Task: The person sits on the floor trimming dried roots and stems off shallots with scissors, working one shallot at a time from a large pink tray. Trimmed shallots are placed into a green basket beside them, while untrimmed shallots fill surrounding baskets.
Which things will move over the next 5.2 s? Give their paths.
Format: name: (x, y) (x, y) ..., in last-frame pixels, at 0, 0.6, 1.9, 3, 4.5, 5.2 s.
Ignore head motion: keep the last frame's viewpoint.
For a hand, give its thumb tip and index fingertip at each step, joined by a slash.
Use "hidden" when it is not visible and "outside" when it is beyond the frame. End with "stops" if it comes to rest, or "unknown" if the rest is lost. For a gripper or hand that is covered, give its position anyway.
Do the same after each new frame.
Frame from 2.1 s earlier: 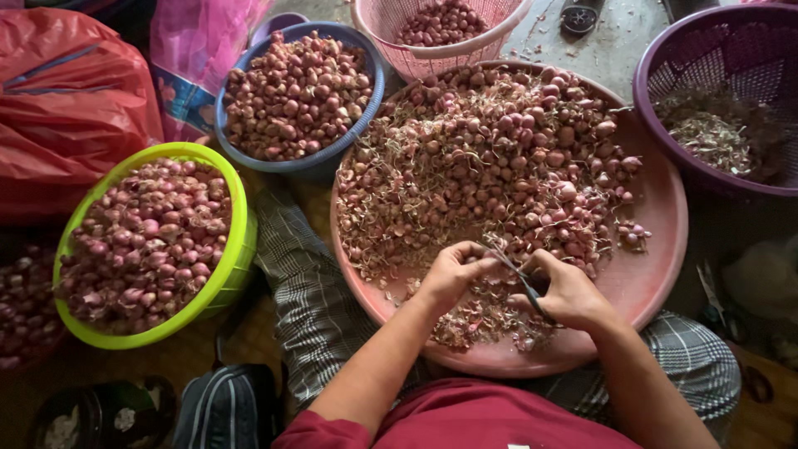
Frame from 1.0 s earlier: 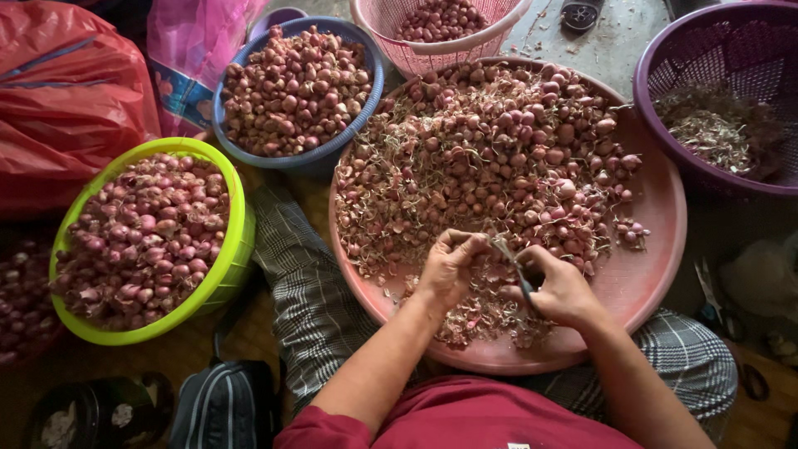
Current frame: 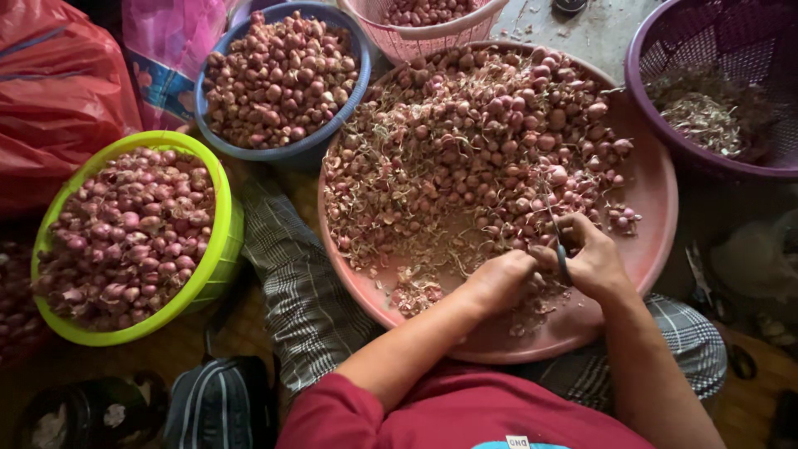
black-handled scissors: (559, 244) (527, 265) (536, 252) (521, 249) (553, 252) (525, 255)
small handful of shallots: (529, 259) (491, 245) (510, 257) (468, 224) (446, 78) hidden
left hand: (538, 281)/(544, 265) (501, 250)/(493, 239) (511, 267)/(510, 256) (472, 228)/(467, 222) (471, 81)/(463, 74) (475, 232)/(470, 224)
right hand: (533, 250)/(549, 229) (515, 282)/(521, 266) (515, 257)/(522, 237) (505, 268)/(521, 245) (528, 249)/(542, 224) (512, 275)/(527, 253)

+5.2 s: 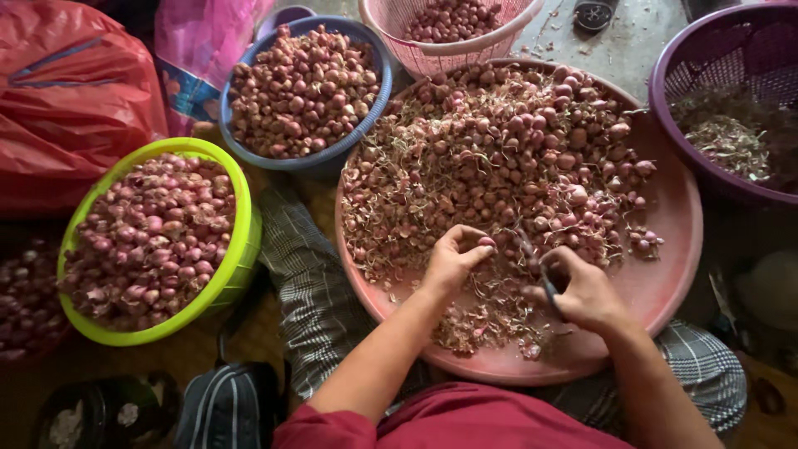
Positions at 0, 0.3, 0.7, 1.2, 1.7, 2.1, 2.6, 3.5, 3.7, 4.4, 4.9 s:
black-handled scissors: (540, 272) (524, 277) (531, 268) (533, 263) (540, 264) (550, 262) (530, 280) (553, 265) (528, 274) (538, 267) (540, 277)
small handful of shallots: (486, 243) (485, 252) (507, 268) (492, 257) (485, 263) (496, 238) (493, 253) (497, 250) (486, 251) (487, 250) (482, 244)
left hand: (489, 246)/(484, 238) (482, 246)/(481, 243) (505, 268)/(502, 264) (492, 257)/(491, 251) (489, 254)/(488, 250) (503, 244)/(498, 232) (502, 258)/(500, 246) (505, 257)/(498, 248) (497, 256)/(490, 248) (488, 244)/(494, 234) (480, 240)/(483, 227)
right hand: (526, 292)/(541, 270) (516, 303)/(533, 276) (515, 286)/(528, 254) (524, 292)/(545, 264) (530, 286)/(544, 269) (531, 283)/(551, 262) (523, 305)/(534, 276) (533, 280)/(546, 261) (521, 303)/(534, 277) (530, 293)/(536, 269) (526, 300)/(538, 278)

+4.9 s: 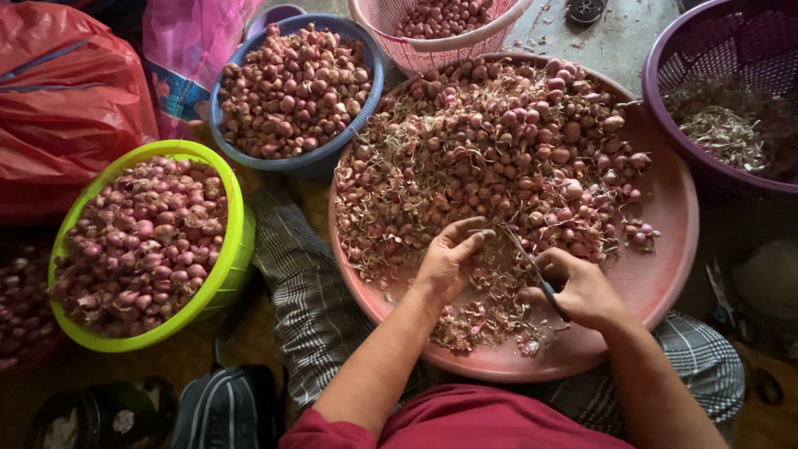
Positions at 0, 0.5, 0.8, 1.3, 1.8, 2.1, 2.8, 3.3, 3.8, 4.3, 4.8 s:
black-handled scissors: (537, 273) (525, 282) (536, 280) (551, 265) (542, 255) (542, 252) (545, 259) (548, 268) (525, 271) (544, 263) (517, 269)
small handful of shallots: (479, 241) (485, 250) (483, 249) hidden hidden hidden hidden (518, 260) (496, 252) (504, 261) (502, 268)
left hand: (476, 237)/(480, 224) (491, 250)/(481, 238) (487, 250)/(479, 240) (504, 213)/(501, 201) (485, 229)/(496, 213) (487, 230)/(500, 220) (490, 222)/(496, 216) (519, 266)/(521, 264) (499, 251)/(502, 250) (501, 261)/(508, 261) (511, 267)/(517, 276)
right hand: (524, 296)/(536, 273) (514, 302)/(524, 285) (524, 292)/(532, 279) (529, 277)/(541, 262) (525, 278)/(537, 259) (526, 275)/(537, 255) (524, 270)/(540, 241) (526, 265)/(538, 242) (517, 294)/(530, 264) (523, 281)/(534, 250) (512, 287)/(520, 250)

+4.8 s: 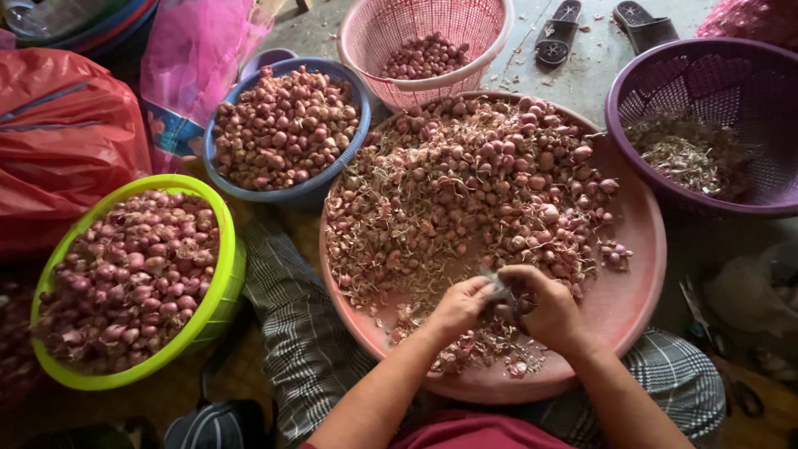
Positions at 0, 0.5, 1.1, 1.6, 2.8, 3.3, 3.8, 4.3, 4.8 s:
black-handled scissors: (504, 292) (517, 291) (509, 298) (509, 301) (515, 302) (509, 306) (518, 296) (535, 293) (507, 299)
small handful of shallots: (490, 292) (492, 296) (490, 301) (490, 309) (495, 298) (494, 304) (479, 278) (500, 298) (470, 295)
left hand: (499, 291)/(505, 300) (495, 288)/(503, 309) (494, 286)/(506, 308) (488, 280)/(506, 307) (506, 307)/(513, 307) (504, 302)/(511, 314) (486, 288)/(485, 291) (507, 307)/(502, 300) (487, 288)/(491, 284)
right hand: (500, 310)/(505, 274) (502, 301)/(507, 272) (506, 302)/(507, 275) (503, 302)/(506, 276) (509, 311)/(505, 274) (503, 318)/(494, 280) (512, 326)/(523, 286) (515, 305)/(517, 273) (503, 330)/(518, 293)

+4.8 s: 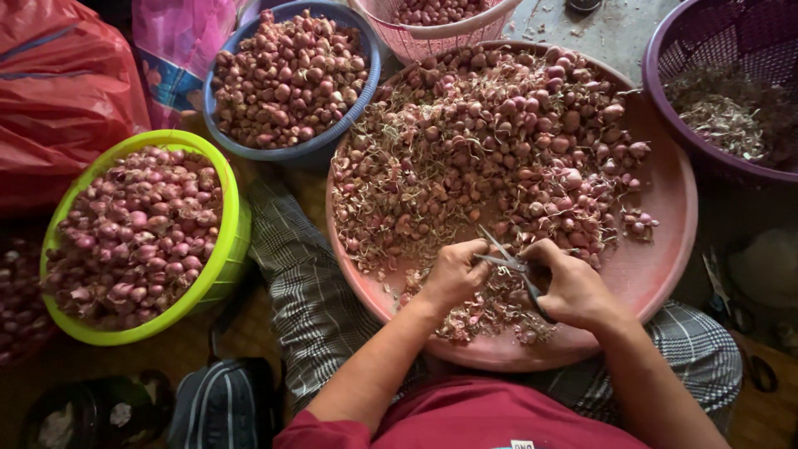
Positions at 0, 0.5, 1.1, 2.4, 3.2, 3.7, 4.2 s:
black-handled scissors: (517, 267) (562, 254) (547, 253) (519, 252) (542, 257) (560, 256) (556, 259)
small handful of shallots: (480, 262) hidden hidden (484, 236) (489, 235) (491, 234) (502, 251)
left hand: (498, 256)/(502, 251) (489, 241)/(489, 238) (516, 267)/(512, 259) (504, 245)/(493, 237) (497, 240)/(497, 226) (506, 235)/(508, 226) (512, 249)/(514, 244)
right hand: (512, 298)/(529, 262) (536, 254)/(550, 230) (525, 264)/(537, 236) (514, 278)/(528, 261) (522, 264)/(540, 242) (536, 257)/(555, 227) (534, 260)/(550, 230)

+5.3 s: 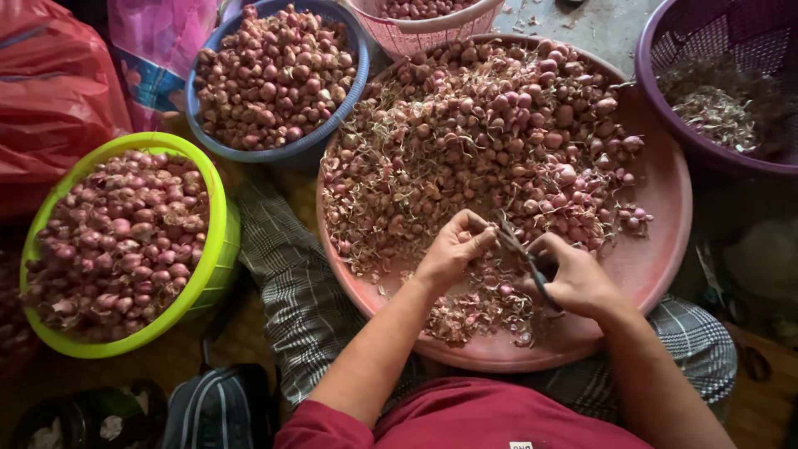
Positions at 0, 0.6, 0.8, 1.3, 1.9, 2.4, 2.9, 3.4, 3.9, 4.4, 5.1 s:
black-handled scissors: (525, 256) (539, 252) (540, 249) (537, 247) (549, 267) (542, 259) (533, 265) (547, 258) (569, 265) (565, 213) (554, 247)
small handful of shallots: (484, 234) (487, 248) (492, 253) (505, 267) (496, 255) (495, 256) (485, 247) (489, 248) (439, 10) hidden hidden
left hand: (491, 234)/(485, 231) (497, 247)/(495, 241) (506, 291)/(512, 276) (506, 272)/(507, 261) (508, 261)/(516, 253) (509, 260)/(506, 251) (502, 249)/(501, 244) (502, 252)/(503, 246) (415, 14)/(419, 19) (506, 271)/(525, 254) (496, 244)/(502, 234)
right hand: (519, 286)/(530, 260) (528, 276)/(540, 254) (526, 272)/(538, 250) (521, 267)/(534, 238) (525, 272)/(535, 233) (521, 263)/(533, 234) (530, 304)/(548, 269) (543, 284)/(556, 261) (543, 266)/(558, 241) (562, 221)/(571, 191) (535, 260)/(557, 229)

